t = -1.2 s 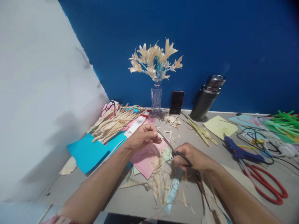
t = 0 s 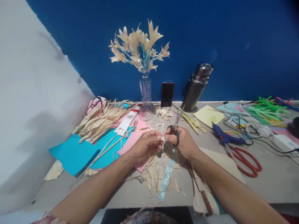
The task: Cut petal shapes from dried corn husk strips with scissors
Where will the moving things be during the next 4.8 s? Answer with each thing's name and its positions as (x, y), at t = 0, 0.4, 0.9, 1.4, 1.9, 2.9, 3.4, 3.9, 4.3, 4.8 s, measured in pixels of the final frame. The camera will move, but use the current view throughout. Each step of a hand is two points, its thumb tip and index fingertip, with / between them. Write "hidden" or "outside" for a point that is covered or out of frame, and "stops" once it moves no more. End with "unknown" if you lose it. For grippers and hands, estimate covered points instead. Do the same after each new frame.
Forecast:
black-handled scissors: (176, 127) (172, 126) (166, 132) (174, 126) (174, 127) (186, 116) (179, 122) (174, 126) (171, 129) (166, 133)
small corn husk piece: (163, 139) (157, 128) (153, 126) (163, 136) (162, 138) (160, 112) hidden hidden hidden hidden
corn husk strip: hidden hidden hidden hidden hidden hidden hidden hidden (148, 149) (158, 143)
left hand: (162, 138)/(160, 140) (157, 131)/(154, 131) (153, 129)/(151, 128) (162, 140)/(160, 139) (159, 142)/(159, 139) (160, 113)/(158, 113) (154, 108)/(154, 111) (133, 143)/(136, 144) (148, 144)/(149, 147) (155, 144)/(158, 136)
right hand: (164, 136)/(167, 134) (163, 135)/(166, 134) (159, 141)/(163, 142) (163, 136)/(166, 132) (164, 137)/(166, 135) (177, 119)/(177, 126) (173, 124)/(176, 128) unknown

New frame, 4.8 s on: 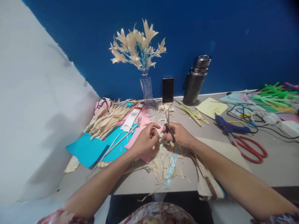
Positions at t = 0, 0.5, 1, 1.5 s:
black-handled scissors: (168, 126) (164, 130) (166, 126) (172, 120)
corn husk strip: (161, 135) (162, 141) (161, 139) hidden
left hand: (158, 136)/(160, 129) (160, 139)/(158, 145) (157, 137)/(157, 143) (154, 138)/(153, 145)
right hand: (164, 138)/(164, 132) (165, 137)/(166, 137) (166, 136)/(166, 135) (167, 131)/(167, 128)

